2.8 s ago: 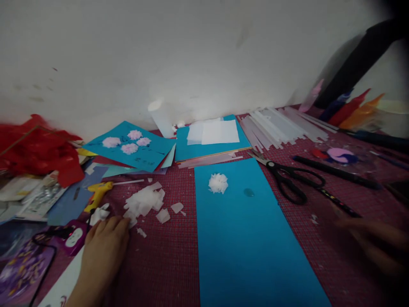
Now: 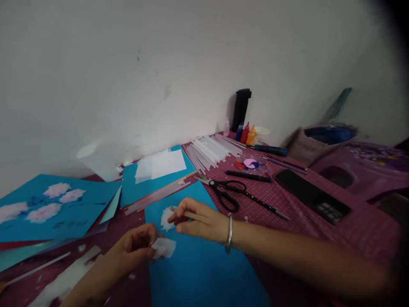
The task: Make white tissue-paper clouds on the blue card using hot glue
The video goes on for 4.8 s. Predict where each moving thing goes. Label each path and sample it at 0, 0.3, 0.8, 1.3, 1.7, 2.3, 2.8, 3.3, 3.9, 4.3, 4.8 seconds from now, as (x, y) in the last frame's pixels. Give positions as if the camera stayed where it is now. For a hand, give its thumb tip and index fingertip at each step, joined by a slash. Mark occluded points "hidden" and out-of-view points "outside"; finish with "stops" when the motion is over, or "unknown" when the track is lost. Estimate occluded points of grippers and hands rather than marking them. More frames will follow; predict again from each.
pointed wooden stick: (185, 217) (177, 229) (198, 274) (215, 204) (208, 200) (222, 191) (215, 186) (208, 182) (202, 188) stops
white tissue square: (161, 247) (165, 249) (135, 236) (182, 214) (193, 209) (199, 202) (193, 204) (197, 209) stops
white tissue square: (167, 248) (173, 250) (197, 288) stops
left hand: (158, 250)/(150, 250) (167, 250)/(160, 247) (141, 231)/(135, 234) (189, 206)/(183, 212) (194, 204)/(192, 206) (192, 206)/(197, 201) (190, 207)/(190, 212) (193, 214)/(196, 217) (193, 212)/(194, 215) (195, 210)/(194, 214) (194, 210)/(192, 217)
right hand: (175, 234)/(180, 218) (169, 246)/(174, 231) (195, 289)/(193, 281) (204, 216)/(207, 209) (199, 208)/(202, 201) (203, 202)/(205, 195) (207, 192)/(204, 188) (201, 188)/(199, 191) (197, 194)/(198, 197) stops

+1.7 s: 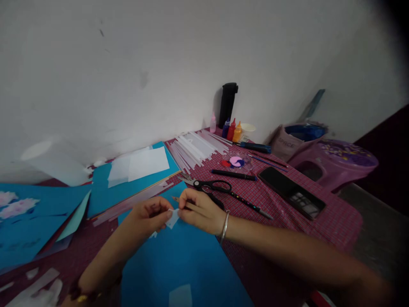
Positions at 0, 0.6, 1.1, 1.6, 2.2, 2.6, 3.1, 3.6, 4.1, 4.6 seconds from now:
pointed wooden stick: (190, 206) (206, 194) (198, 188) (192, 184) (185, 190) stops
white tissue square: (173, 218) (180, 209) (176, 209) (179, 214) stops
left hand: (174, 211)/(172, 214) (172, 214)/(178, 208) (171, 212)/(172, 217) (175, 220)/(178, 223) (175, 218)/(176, 220) (177, 216)/(177, 220) (176, 216)/(174, 223) (176, 216)/(173, 223) (175, 212)/(175, 214) (165, 227)/(172, 234)
right hand: (180, 216)/(183, 208) (185, 208)/(187, 200) (190, 195)/(186, 191) (184, 190)/(182, 194) (180, 198)/(181, 201) stops

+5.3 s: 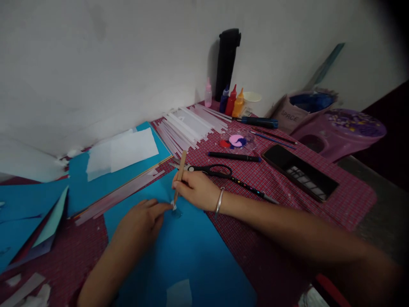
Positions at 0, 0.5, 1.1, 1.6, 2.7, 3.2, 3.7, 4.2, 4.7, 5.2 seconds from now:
pointed wooden stick: (180, 177) (180, 179) (193, 183) (185, 208) (181, 234) (186, 213) (203, 166) (194, 182) stops
white tissue square: (174, 206) (174, 207) (170, 213) stops
white tissue square: (179, 293) (179, 293) (179, 293) (179, 293) (168, 242) (170, 226) (185, 197) (180, 200) stops
left hand: (163, 213)/(174, 208) (165, 280)/(168, 276) (158, 288)/(157, 297) (171, 293)/(173, 301) (172, 257)/(164, 258) (163, 252)/(174, 245) (185, 204)/(185, 206) (179, 206)/(180, 209) (178, 205)/(181, 207) (176, 206)/(175, 209)
right hand: (174, 184)/(173, 189) (174, 187)/(173, 190) (179, 191)/(173, 196) (176, 217)/(168, 224) (172, 257)/(174, 249) (175, 234)/(175, 222) (189, 172)/(184, 180) (185, 187)/(187, 190) (185, 186)/(189, 188) (183, 189)/(185, 192)

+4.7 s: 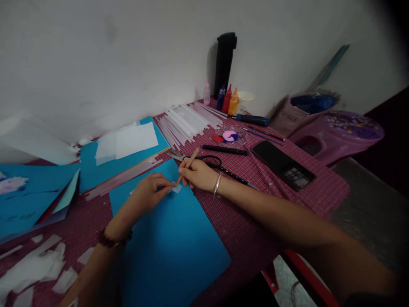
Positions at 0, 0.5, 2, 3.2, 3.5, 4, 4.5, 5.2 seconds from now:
white tissue square: (176, 187) (174, 189) (167, 190) stops
left hand: (172, 187)/(175, 190) (170, 188)/(170, 191) (157, 196)/(160, 192) (34, 219)/(63, 210) outside (39, 305)/(51, 296) (61, 284)/(71, 268) (43, 292)/outside

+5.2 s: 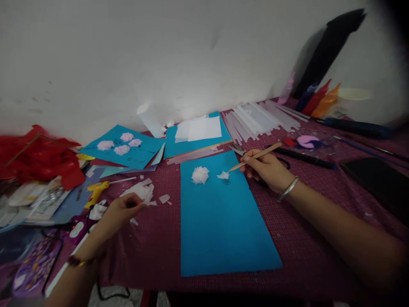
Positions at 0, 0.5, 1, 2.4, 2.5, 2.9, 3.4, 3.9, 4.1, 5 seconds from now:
pointed wooden stick: (254, 158) (244, 163) (240, 166) (240, 158) (238, 159) (229, 163) (230, 161) (252, 154) (248, 160) (264, 154)
small white tissue piece: (143, 202) (205, 172) (209, 173) (222, 175) stops
left hand: (144, 205)/(137, 209) (206, 173)/(202, 174) (209, 172)/(207, 174) (220, 178)/(217, 176) (218, 179)/(216, 176) (215, 178)/(216, 176) (216, 178)/(218, 175) (161, 182)/(161, 182) (157, 204)/(159, 204) (237, 184)/(233, 192)
right hand: (239, 158)/(242, 161) (235, 165)/(237, 167) (231, 170)/(229, 172) (233, 159)/(232, 164) (231, 161)/(229, 166) (225, 165)/(224, 168) (226, 164)/(226, 167) (241, 154)/(241, 158) (238, 160)/(241, 164) (253, 157)/(253, 161)

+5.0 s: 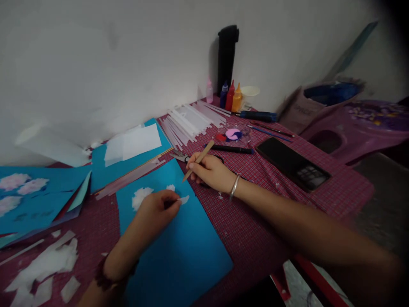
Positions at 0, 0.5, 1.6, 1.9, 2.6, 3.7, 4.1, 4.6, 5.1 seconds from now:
pointed wooden stick: (198, 160) (195, 166) (190, 175) (189, 176) (193, 170) (186, 184) (190, 179) (193, 176) (188, 177)
small white tissue piece: (184, 200) (183, 190) (175, 190) (173, 191) (171, 195) stops
small white tissue piece: hidden hidden hidden hidden hidden (124, 230) (159, 198) (159, 199) (162, 200)
left hand: (180, 200)/(178, 210) (181, 189)/(173, 196) (171, 187)/(168, 194) (169, 184)/(168, 193) (114, 206)/(117, 203) (111, 237)/(114, 238) (155, 200)/(155, 203) (156, 199)/(158, 203) (158, 200)/(160, 202)
right hand: (189, 166)/(190, 170) (188, 172)/(187, 177) (183, 180)/(181, 184) (182, 182)/(179, 185) (187, 171)/(186, 175) (176, 188)/(177, 190) (182, 183)/(179, 185) (185, 180)/(183, 185) (180, 181)/(179, 184)

